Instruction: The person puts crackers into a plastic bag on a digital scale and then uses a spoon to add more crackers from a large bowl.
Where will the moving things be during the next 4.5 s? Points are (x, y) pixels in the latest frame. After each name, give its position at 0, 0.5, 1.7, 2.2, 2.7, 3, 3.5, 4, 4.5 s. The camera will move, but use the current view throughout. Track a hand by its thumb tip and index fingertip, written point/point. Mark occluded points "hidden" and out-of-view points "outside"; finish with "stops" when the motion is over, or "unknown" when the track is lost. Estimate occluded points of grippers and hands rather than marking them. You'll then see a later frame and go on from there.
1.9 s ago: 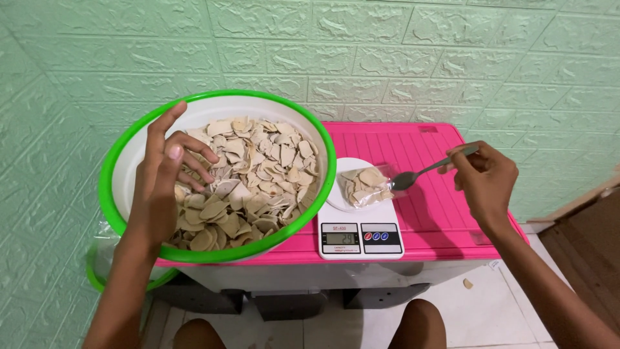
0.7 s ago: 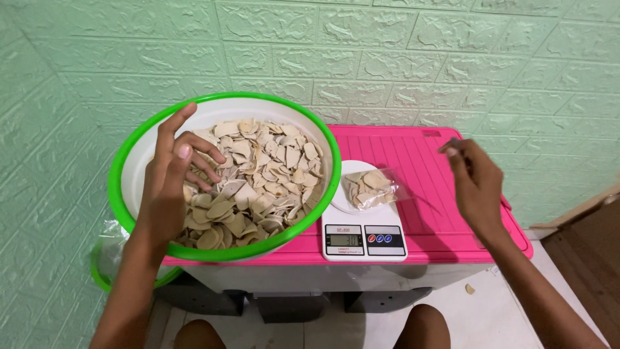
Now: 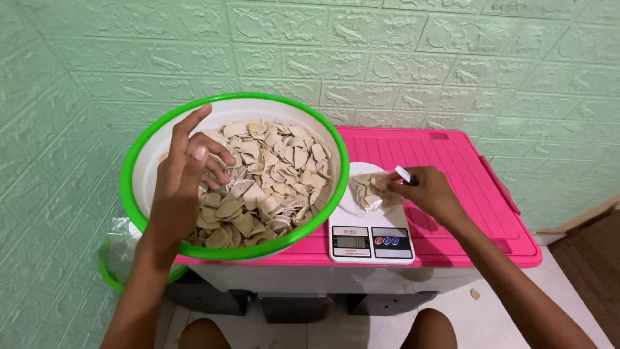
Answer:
metal spoon: (408, 177) (406, 167) (310, 108) (306, 106) (328, 107) (287, 82) (226, 102) (228, 108) (230, 109)
large white bowl with green rim: (234, 177) (234, 177) (239, 181) (239, 189) (233, 188) (236, 187) (248, 188) (252, 191) (261, 193)
left hand: (202, 147)/(211, 111) (198, 146)/(208, 109) (253, 226)/(228, 244) (250, 226)/(225, 253) (217, 250)/(217, 259) (170, 328)/(145, 273) (141, 244)/(135, 239) (174, 254)/(167, 256) (165, 241)/(165, 242)
right hand: (389, 185)/(389, 184) (390, 176)/(407, 188) (312, 114)/(301, 117) (303, 112)/(314, 114) (293, 111)/(307, 117) (247, 84)/(253, 81) (180, 108)/(188, 103) (186, 112)/(185, 107) (188, 114)/(188, 109)

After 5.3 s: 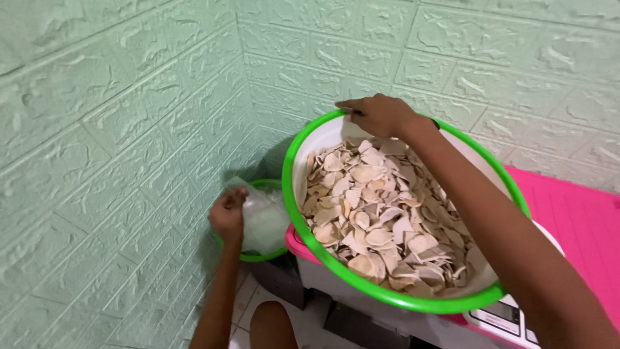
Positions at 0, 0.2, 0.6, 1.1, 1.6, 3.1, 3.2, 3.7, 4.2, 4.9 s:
metal spoon: (392, 115) (406, 115) (534, 132) (612, 195) (545, 172) hidden (562, 208) (545, 223) (515, 216) (540, 187)
small clear plastic cracker bag: (244, 195) (243, 177) (355, 96) (521, 159) (505, 132) (519, 124) (510, 116) (470, 135) (413, 134) (389, 125)
left hand: (245, 190)/(242, 195) (233, 172)/(223, 167) (351, 85)/(345, 77) (522, 141)/(490, 158) (544, 154)/(526, 158) (484, 115)/(432, 76) (482, 121)/(481, 109) (401, 86)/(461, 44) (397, 96)/(392, 102) (354, 93)/(359, 108)
right hand: (349, 115)/(342, 106) (361, 114)/(356, 107) (419, 147)/(451, 54) (496, 198)/(531, 140) (509, 171)/(501, 170) (536, 129)/(474, 133) (571, 112)/(483, 114) (538, 145)/(478, 111) (545, 131)/(472, 122) (571, 154)/(534, 181)

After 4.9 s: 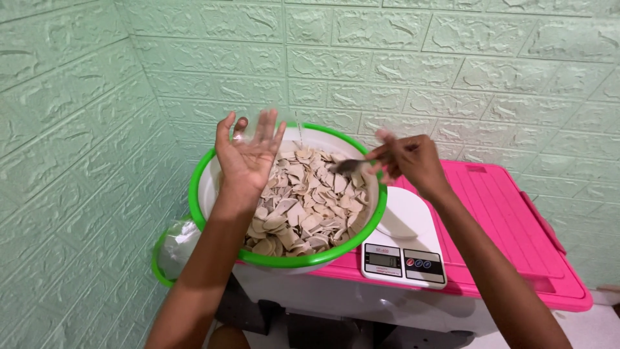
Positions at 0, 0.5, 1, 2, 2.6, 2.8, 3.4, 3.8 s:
metal spoon: (373, 159) (369, 170) (374, 174) (344, 199) (369, 135) (342, 120) (369, 175) (366, 197)
left hand: (232, 114)/(242, 125) (238, 113)/(247, 124) (237, 117)/(246, 126) (237, 121)/(247, 127) (239, 125)/(250, 125) (248, 126)/(259, 127) (234, 130)/(246, 130) (233, 128)/(244, 127)
right hand: (379, 132)/(372, 156) (381, 125)/(370, 156) (396, 141)/(389, 154) (365, 182)/(348, 189) (413, 116)/(393, 124) (388, 99)/(366, 106) (385, 134)/(376, 156) (373, 168)/(368, 184)

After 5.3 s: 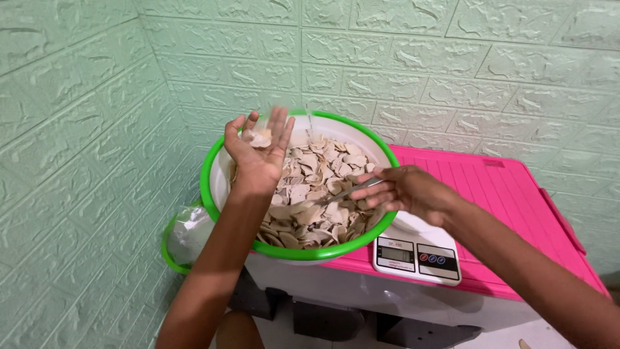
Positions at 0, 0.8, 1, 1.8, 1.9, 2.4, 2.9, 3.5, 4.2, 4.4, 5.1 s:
metal spoon: (339, 196) (360, 90) (364, 137) (342, 179) (339, 185) (337, 186) (341, 182) (341, 190) (324, 193) (329, 188) (360, 99)
right hand: (377, 170)/(358, 181) (418, 54)/(387, 72) (397, 104)/(379, 119) (357, 149)/(348, 166) (351, 154)/(343, 171) (350, 159)/(339, 175) (356, 154)/(344, 171) (368, 158)/(351, 175) (352, 172)/(333, 183) (357, 166)/(338, 178) (413, 71)/(383, 83)

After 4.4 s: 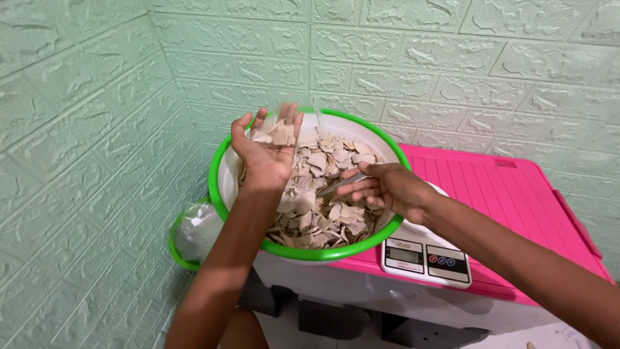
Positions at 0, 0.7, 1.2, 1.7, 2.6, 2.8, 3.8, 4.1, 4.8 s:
metal spoon: (334, 187) (368, 97) (389, 129) (386, 189) (344, 201) (343, 195) (340, 102) (343, 87) (343, 123)
small clear plastic cracker bag: (278, 127) (281, 129) (280, 130) (280, 127) (282, 129) (281, 130) (298, 126) (294, 124) (306, 113)
left hand: (250, 113)/(263, 111) (254, 116)/(265, 114) (242, 119)/(256, 119) (241, 118)/(256, 118) (243, 117)/(259, 117) (243, 117)/(259, 117) (250, 121)/(266, 120) (250, 121)/(265, 120) (279, 109)/(291, 104)
right hand: (363, 165)/(344, 176) (423, 69)/(392, 81) (418, 72)/(402, 106) (399, 146)/(390, 170) (361, 171)/(346, 191) (364, 167)/(347, 184) (385, 72)/(360, 89) (401, 57)/(369, 73) (312, 131)/(340, 120)

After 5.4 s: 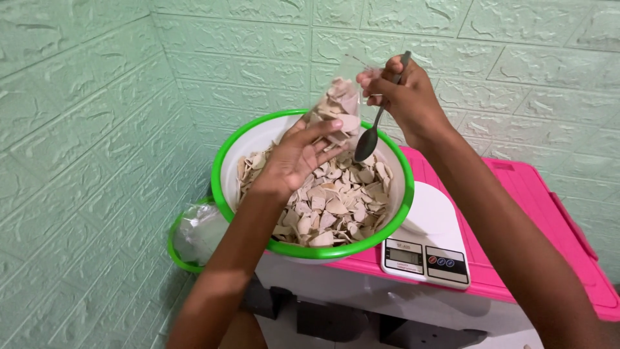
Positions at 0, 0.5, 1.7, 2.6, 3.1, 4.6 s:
metal spoon: (382, 109) (392, 114) (529, 177) (488, 225) (540, 241) (565, 168)
small clear plastic cracker bag: (338, 105) (356, 120) (478, 175) (432, 206) (438, 208) (438, 208)
left hand: (335, 129)/(327, 110) (348, 135)/(335, 115) (403, 178)/(411, 131) (391, 169)/(401, 135) (385, 164)/(395, 133) (348, 135)/(363, 112)
right hand: (368, 88)/(395, 73) (364, 101)/(395, 83) (473, 165)/(511, 155) (442, 198)/(461, 198) (493, 186)/(483, 205) (599, 132)/(577, 158)

